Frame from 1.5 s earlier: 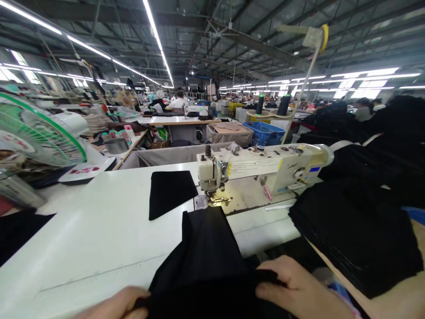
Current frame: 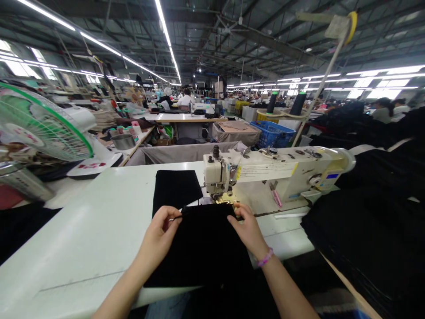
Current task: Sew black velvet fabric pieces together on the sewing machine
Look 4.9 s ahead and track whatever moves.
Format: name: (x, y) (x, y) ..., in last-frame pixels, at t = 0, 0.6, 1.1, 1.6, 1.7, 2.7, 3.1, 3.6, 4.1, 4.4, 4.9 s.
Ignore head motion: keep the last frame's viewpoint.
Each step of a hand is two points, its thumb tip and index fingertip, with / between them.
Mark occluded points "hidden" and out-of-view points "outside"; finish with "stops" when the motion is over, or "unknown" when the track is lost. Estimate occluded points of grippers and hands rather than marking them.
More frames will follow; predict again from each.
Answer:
black velvet fabric piece: (203, 248) (200, 254) (201, 258) (212, 247) (214, 246) (190, 261) (193, 248) (189, 247) (191, 217) (190, 204) (187, 191)
left hand: (180, 215)/(180, 217) (168, 220)/(171, 220) (167, 220)/(165, 221) (170, 220)/(156, 218) (170, 221)/(156, 217) (212, 210)/(210, 210) (216, 196)/(211, 198) (215, 222)/(216, 219) (216, 242)/(225, 238) (214, 226)/(221, 222) (213, 208)/(215, 203)
right hand: (229, 215)/(232, 218) (250, 218)/(246, 215) (253, 220)/(255, 214) (250, 218)/(251, 216) (251, 216)/(251, 215) (235, 283)/(223, 285) (234, 268)/(224, 272) (236, 273)/(222, 270) (228, 241)/(219, 239) (223, 224)/(217, 223) (234, 211)/(229, 206)

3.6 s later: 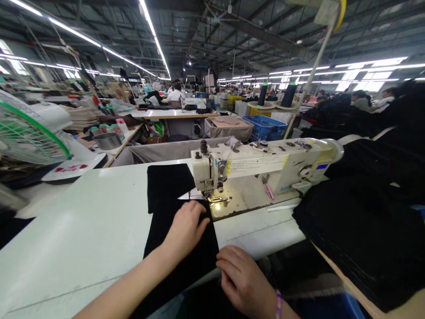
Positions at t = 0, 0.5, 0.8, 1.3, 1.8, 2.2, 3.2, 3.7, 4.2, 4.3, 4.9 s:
black velvet fabric piece: (174, 253) (176, 220) (176, 206) (174, 191) (163, 193) stops
black velvet fabric piece: hidden hidden hidden (361, 227) (348, 220) (335, 225) (198, 249) outside (188, 271) (187, 251) (191, 248)
left hand: (205, 221)/(206, 219) (206, 243)/(216, 237) (205, 226)/(212, 221) (203, 207)/(206, 202) (193, 206)/(194, 197) (204, 235)/(209, 219) (173, 177)/(162, 181) unknown
right hand: (227, 272)/(212, 272) (219, 240)/(210, 238) (214, 222)/(208, 222) (224, 209)/(219, 203) (324, 220)/(325, 223) (318, 226)/(320, 227) (237, 197)/(234, 188) outside (225, 241)/(227, 250) (222, 225)/(222, 230) (214, 216)/(217, 217)

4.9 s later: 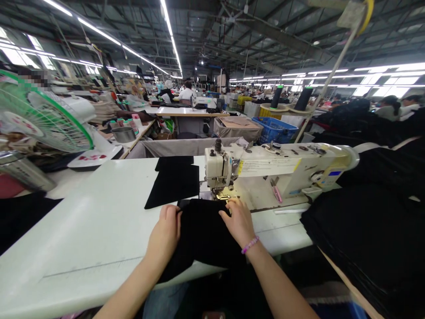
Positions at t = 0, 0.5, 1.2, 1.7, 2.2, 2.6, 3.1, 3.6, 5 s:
black velvet fabric piece: (203, 237) (187, 254) (195, 261) (188, 256) (193, 245) (194, 247) (210, 240) (180, 258) (192, 225)
left hand: (179, 213)/(180, 212) (161, 217)/(161, 216) (166, 224)/(164, 214) (155, 221)/(162, 215) (156, 217)/(157, 214) (155, 214)/(149, 215) unknown
right hand: (222, 212)/(225, 213) (216, 214)/(216, 224) (242, 214)/(243, 216) (246, 210)/(245, 208) (252, 208)/(252, 203) (251, 211)/(252, 206) (249, 206)/(248, 207) (227, 268)/(226, 263) (233, 259)/(222, 256)

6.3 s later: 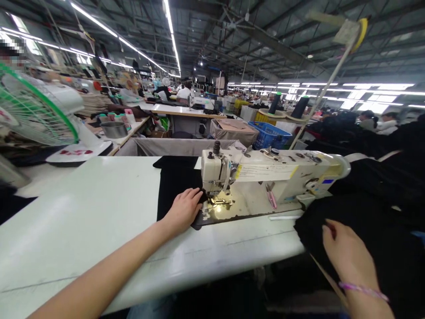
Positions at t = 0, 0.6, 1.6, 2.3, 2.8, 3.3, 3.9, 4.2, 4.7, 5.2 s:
black velvet fabric piece: (178, 191) (170, 182) stops
black velvet fabric piece: (355, 239) (346, 238) (264, 259) (177, 315) (183, 267) (185, 256) (187, 265) (185, 270) (199, 259) (185, 251)
left hand: (201, 204)/(204, 197) (204, 234)/(214, 223) (215, 211)/(205, 208) unknown
right hand: (322, 227)/(320, 223) (334, 238)/(337, 243) (267, 200)/(264, 206) outside (212, 229)/(212, 229) (213, 221)/(211, 218) (242, 223)/(237, 218) (241, 225)/(241, 219) (240, 220)/(240, 219) (233, 238)/(239, 230)

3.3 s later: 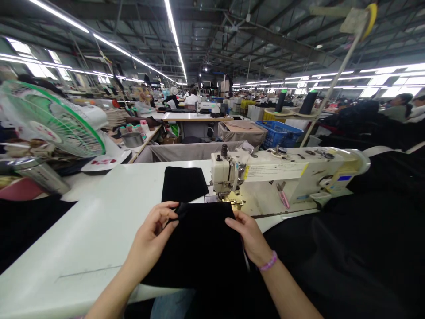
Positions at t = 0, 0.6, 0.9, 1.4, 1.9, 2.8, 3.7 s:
black velvet fabric piece: (201, 248) (209, 251) (209, 253) (207, 246) (192, 240) (201, 246) (198, 215)
left hand: (176, 221)/(175, 220) (169, 222)/(168, 221) (169, 222)/(166, 223) (169, 221)/(154, 224) (158, 205)/(140, 217) (217, 200)/(216, 199) (225, 241)/(233, 239)
right hand: (225, 219)/(224, 217) (252, 220)/(249, 216) (252, 222)/(252, 217) (250, 217)/(250, 217) (244, 234)/(250, 227) (241, 265)/(232, 268) (234, 241)/(226, 239)

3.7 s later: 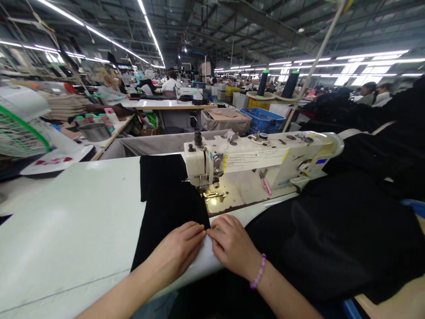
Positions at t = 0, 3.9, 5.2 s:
black velvet fabric piece: (169, 217) (167, 190) (167, 190)
black velvet fabric piece: (335, 230) (189, 266) (194, 254)
left hand: (202, 241)/(212, 237) (130, 277)/(135, 262) (135, 230)/(140, 230)
right hand: (213, 238)/(205, 237) (241, 252)/(230, 242) (232, 219)/(233, 215)

